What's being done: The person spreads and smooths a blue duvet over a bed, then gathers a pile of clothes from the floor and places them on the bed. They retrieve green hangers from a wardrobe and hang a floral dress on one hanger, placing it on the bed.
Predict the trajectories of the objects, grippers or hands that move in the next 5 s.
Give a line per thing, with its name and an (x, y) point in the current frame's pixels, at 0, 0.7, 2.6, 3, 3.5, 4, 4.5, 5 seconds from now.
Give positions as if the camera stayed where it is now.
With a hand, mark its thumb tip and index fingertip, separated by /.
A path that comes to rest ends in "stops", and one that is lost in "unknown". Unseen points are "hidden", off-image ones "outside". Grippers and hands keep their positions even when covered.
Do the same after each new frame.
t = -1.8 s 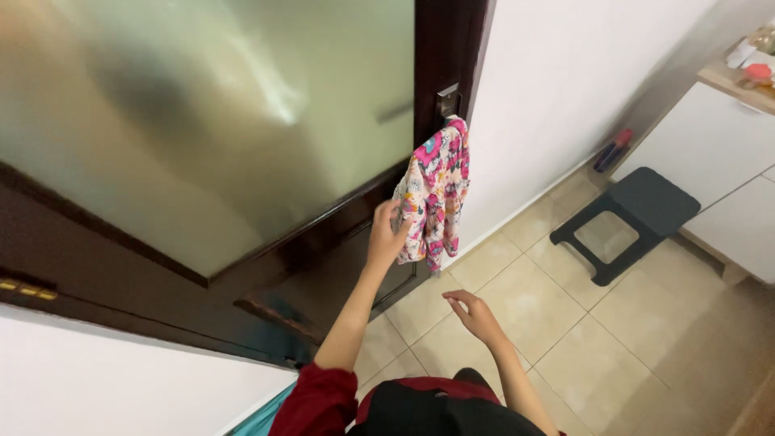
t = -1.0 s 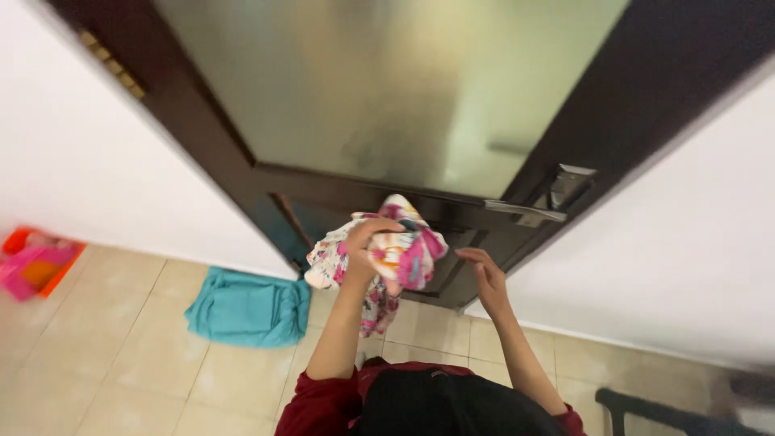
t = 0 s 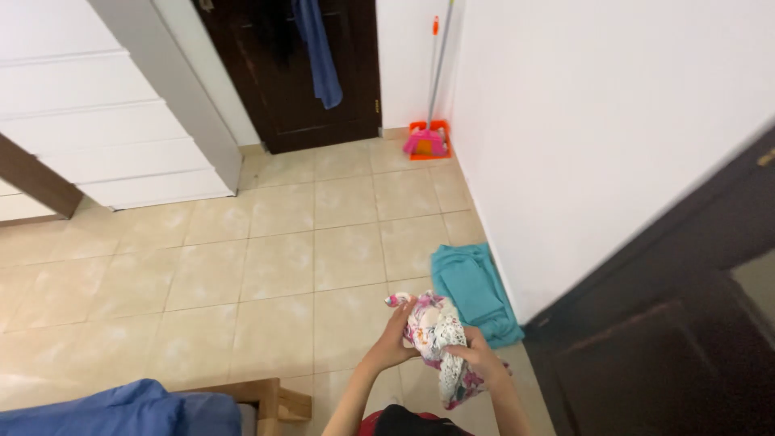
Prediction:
floral dress with lace collar: (438, 339) (379, 274) (234, 101) (233, 98) (233, 95) (232, 92) (257, 75) (242, 98)
blue garment: (318, 55) (318, 55) (318, 55) outside outside outside (236, 66) hidden
left hand: (427, 347)/(415, 301) (367, 271)/(368, 256) (241, 101)/(235, 100) unknown
right hand: (448, 345)/(442, 339) (399, 281)/(389, 259) outside outside outside outside (210, 1)/outside outside

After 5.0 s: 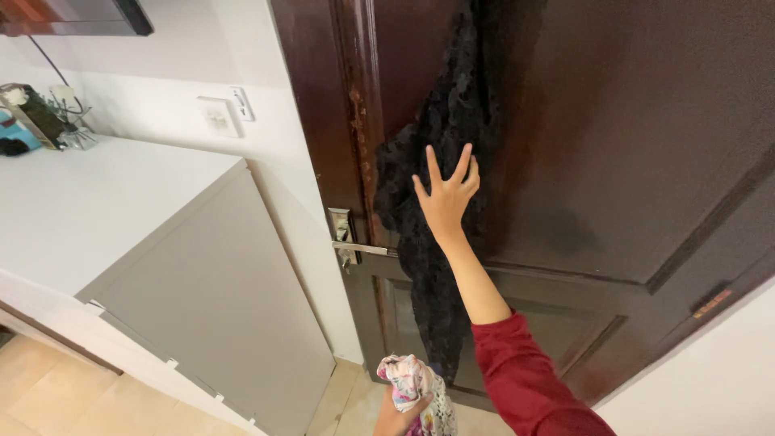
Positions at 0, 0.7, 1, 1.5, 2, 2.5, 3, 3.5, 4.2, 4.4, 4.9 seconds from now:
floral dress with lace collar: (414, 394) (384, 418) (382, 420) (363, 426) outside outside outside outside outside outside outside
black lace dress: (436, 194) (439, 154) (433, 134) (379, 315) (331, 371) outside outside outside outside outside hidden
left hand: (429, 399)/(425, 376) (396, 425)/(387, 399) (395, 424)/(377, 391) (353, 395)/(324, 379) outside/(293, 435) outside outside outside outside outside outside
right hand: (412, 176)/(428, 147) (439, 96)/(442, 82) (425, 76)/(416, 67) (385, 293)/(379, 272) (336, 323)/(311, 318) (263, 424)/outside outside outside outside outside unknown

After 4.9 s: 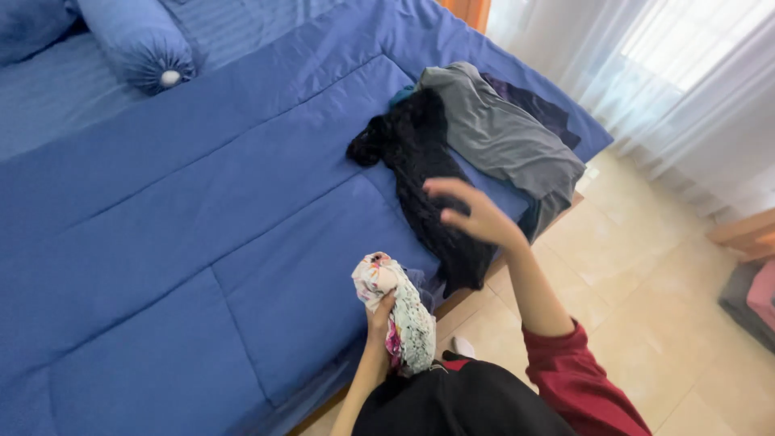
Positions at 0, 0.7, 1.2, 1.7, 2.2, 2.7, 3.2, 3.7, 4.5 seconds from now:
floral dress with lace collar: (397, 311) (476, 266) (421, 271) (421, 231) (460, 176) (450, 217) hidden hidden hidden
blue garment: (424, 291) (514, 252) (520, 159) (448, 168) (448, 168) (448, 168) hidden hidden hidden
left hand: (395, 297)/(393, 275) (459, 240)/(461, 236) (389, 250)/(389, 242) (378, 184)/(379, 177) (380, 126)/(348, 124) (575, 284)/(575, 271) (626, 296)/(624, 293) outside outside
right hand: (444, 221)/(431, 182) (499, 245)/(491, 242) (564, 93)/(546, 92) (447, 246)/(425, 234) (499, 186)/(511, 165) (629, 263)/(632, 250) outside outside outside

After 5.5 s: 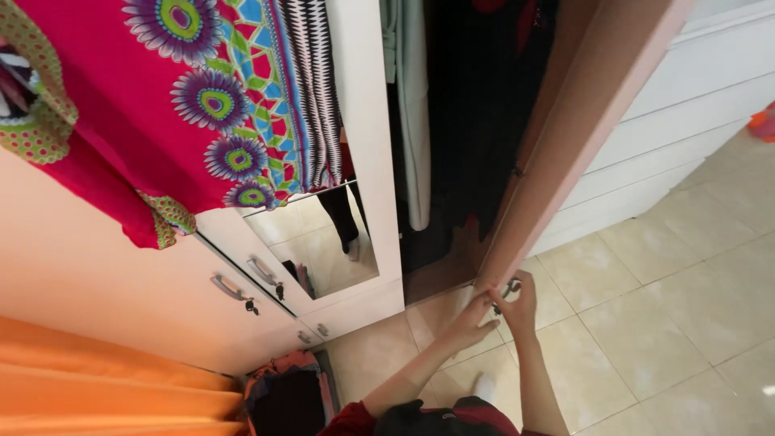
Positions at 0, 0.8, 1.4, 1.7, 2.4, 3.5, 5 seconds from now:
white wardrobe door: (581, 139) (637, 117) outside stops
left hand: (496, 320)/(489, 289) (477, 272)/(479, 270) (499, 200)/(499, 197) (517, 129)/(516, 122) outside outside outside
right hand: (489, 288)/(508, 276) (620, 253)/(621, 251) (588, 137)/(587, 132) (584, 19)/(586, 5) outside outside outside

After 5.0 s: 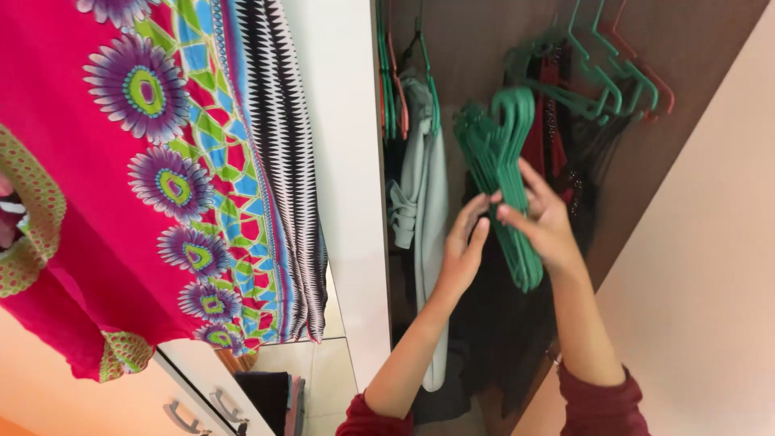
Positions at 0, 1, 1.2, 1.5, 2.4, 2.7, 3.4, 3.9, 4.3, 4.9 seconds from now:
bunch of green hangers: (504, 182) outside outside hidden hidden hidden hidden hidden hidden hidden
left hand: (490, 227)/(482, 195) outside outside unknown
right hand: (499, 212)/(516, 161) outside outside unknown

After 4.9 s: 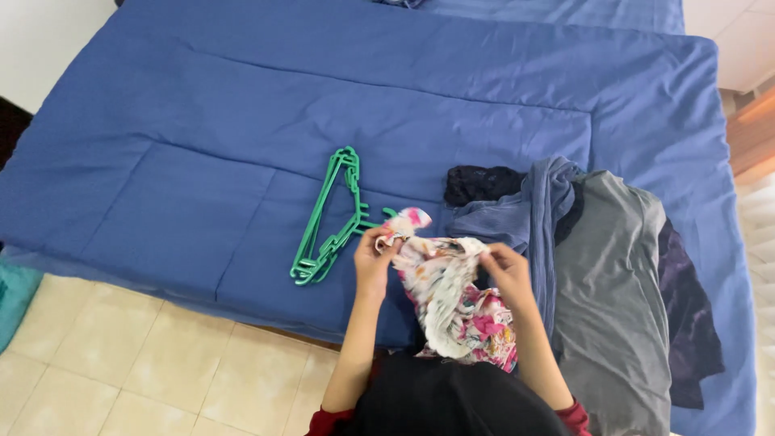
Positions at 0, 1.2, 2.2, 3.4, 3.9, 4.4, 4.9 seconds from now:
floral dress with lace collar: (451, 297) (436, 281) (477, 264) (470, 263) (478, 280) stops
single green hanger: hidden hidden hidden (501, 214) (530, 268) (535, 242) (507, 235)
left hand: (399, 245)/(389, 234) (384, 300)/(383, 274) (379, 223)/(366, 207) (472, 261)/(473, 245) (437, 209)/(427, 205) (420, 226)/(424, 223) (421, 251)/(419, 242)
right hand: (484, 256)/(480, 250) (441, 232)/(426, 206) (523, 223)/(547, 199) (483, 245)/(487, 224) (549, 262)/(550, 245) (550, 236)/(547, 229) (519, 234)/(515, 226)

